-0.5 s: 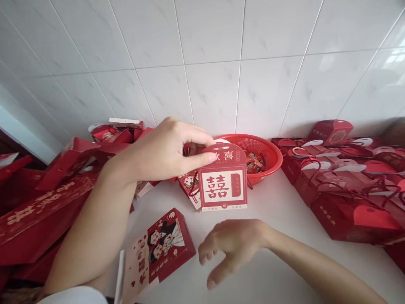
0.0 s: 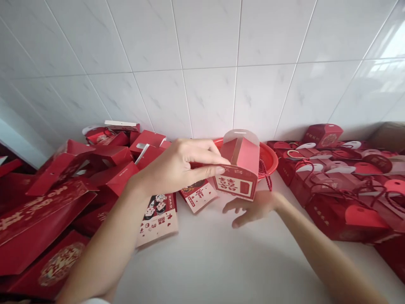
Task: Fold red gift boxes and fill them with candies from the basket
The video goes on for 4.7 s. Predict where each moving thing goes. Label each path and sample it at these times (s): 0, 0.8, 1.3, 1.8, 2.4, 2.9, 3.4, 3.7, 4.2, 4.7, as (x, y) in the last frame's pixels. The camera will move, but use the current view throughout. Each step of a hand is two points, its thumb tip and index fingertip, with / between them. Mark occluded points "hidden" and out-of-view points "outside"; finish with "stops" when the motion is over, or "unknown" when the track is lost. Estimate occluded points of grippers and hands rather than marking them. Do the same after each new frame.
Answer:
red double-happiness gift box with cord handles: (239, 169) (252, 221) (246, 222) (247, 220) (247, 215) (241, 207) (239, 198) (234, 202) stops
left hand: (226, 168)/(234, 170) (241, 231)/(234, 237) (251, 234)/(245, 224) (234, 223)/(239, 208) (253, 231)/(242, 198) (226, 213)/(234, 195) (229, 207)/(237, 197) (236, 168)/(238, 168) (246, 161)/(242, 153) (243, 161)/(245, 155)
right hand: (230, 237)/(218, 216) (252, 197)/(262, 202) (249, 198)/(242, 195) (262, 208)/(247, 192) (267, 215)/(245, 190) (259, 209)/(253, 189) (256, 170)/(259, 174) (251, 146)/(252, 150) (254, 146)/(254, 146) (255, 145)/(256, 144)

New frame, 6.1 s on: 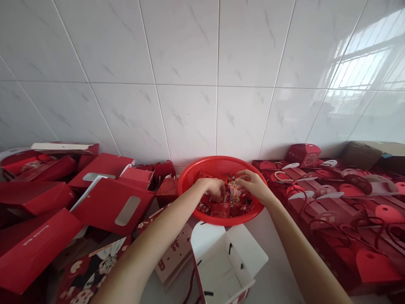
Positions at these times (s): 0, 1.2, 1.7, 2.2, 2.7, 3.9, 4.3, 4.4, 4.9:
left hand: (219, 202)/(224, 196) (238, 195)/(237, 192) (217, 178)/(219, 178) (229, 192)/(231, 187) (230, 174)/(225, 176) (237, 189)/(237, 188) (242, 184)/(242, 185) (242, 170)/(244, 172) (252, 175)/(254, 162)
right hand: (233, 180)/(237, 176) (245, 168)/(246, 169) (247, 166)/(249, 166) (246, 166)/(249, 166) (247, 164)/(250, 166) (248, 163)/(249, 165) (249, 163)/(249, 166) (249, 163)/(249, 165) (250, 160)/(248, 162)

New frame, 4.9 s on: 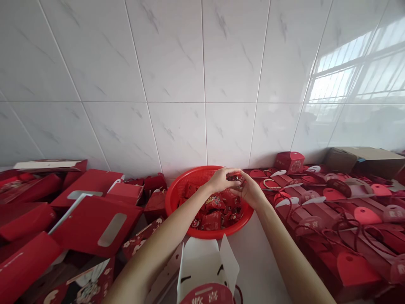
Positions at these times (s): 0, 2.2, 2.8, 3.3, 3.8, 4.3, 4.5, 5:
right hand: (238, 171)/(236, 172) (232, 176)/(236, 176) stops

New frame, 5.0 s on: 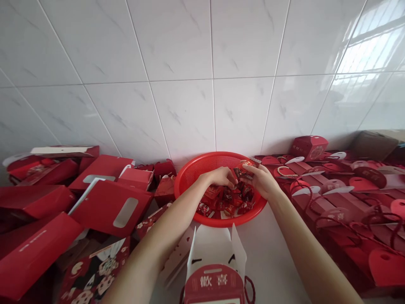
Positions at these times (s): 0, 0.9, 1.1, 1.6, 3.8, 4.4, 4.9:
red double-happiness gift box with cord handles: (215, 270) (215, 270) (215, 270) (215, 270) (227, 279) (222, 285) (225, 278)
handful of wrapped candies: (247, 170) (243, 170) (246, 168) (247, 164) outside stops
left hand: (232, 187)/(236, 185) (233, 183)/(232, 183) (235, 171)/(234, 174) (232, 169)/(235, 163) outside/(198, 266) outside/(199, 272) outside/(221, 275)
right hand: (241, 164)/(243, 164) (241, 164)/(241, 164) (243, 162)/(244, 162) (244, 158)/(244, 159) (229, 257)/(221, 247) (240, 269)/(228, 240) (236, 276)/(227, 236)

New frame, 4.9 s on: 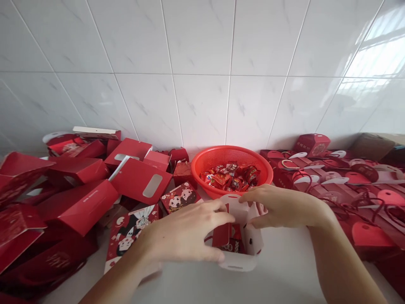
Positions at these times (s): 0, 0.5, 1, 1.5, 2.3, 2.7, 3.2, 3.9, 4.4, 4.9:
red double-happiness gift box with cord handles: (235, 236) (235, 235) (234, 236) (233, 240) (233, 241) (233, 239) (228, 236) (228, 236) (239, 221) (239, 220)
left hand: (224, 261)/(236, 228) (232, 258)/(237, 240) (239, 269)/(240, 238) (233, 237)/(235, 236) (228, 237)/(228, 222) (230, 242)/(227, 221) (225, 241)/(220, 221) (226, 238)/(223, 217) (230, 202)/(233, 175) (248, 231)/(254, 195)
right hand: (248, 227)/(239, 204) (250, 227)/(234, 201) (241, 226)/(235, 216) (249, 217)/(236, 216) (253, 219)/(242, 222) (257, 223)/(261, 233) (255, 238)/(248, 241) (246, 206)/(239, 192) (245, 196)/(237, 175) (235, 196)/(230, 178)

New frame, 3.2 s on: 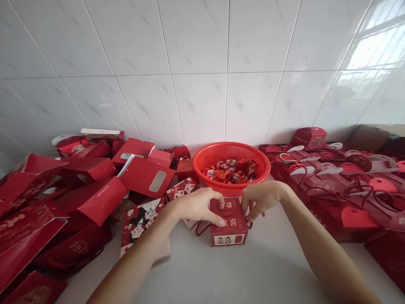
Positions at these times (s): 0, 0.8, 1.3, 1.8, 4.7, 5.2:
red double-happiness gift box with cord handles: (229, 225) (227, 224) (236, 210) (239, 209) hidden hidden
left hand: (225, 227)/(221, 211) (226, 224)/(223, 206) (226, 189)/(229, 167) (243, 213)/(248, 183) unknown
right hand: (252, 223)/(246, 227) (242, 194)/(236, 183) (240, 184)/(233, 166) (232, 185)/(227, 170) unknown

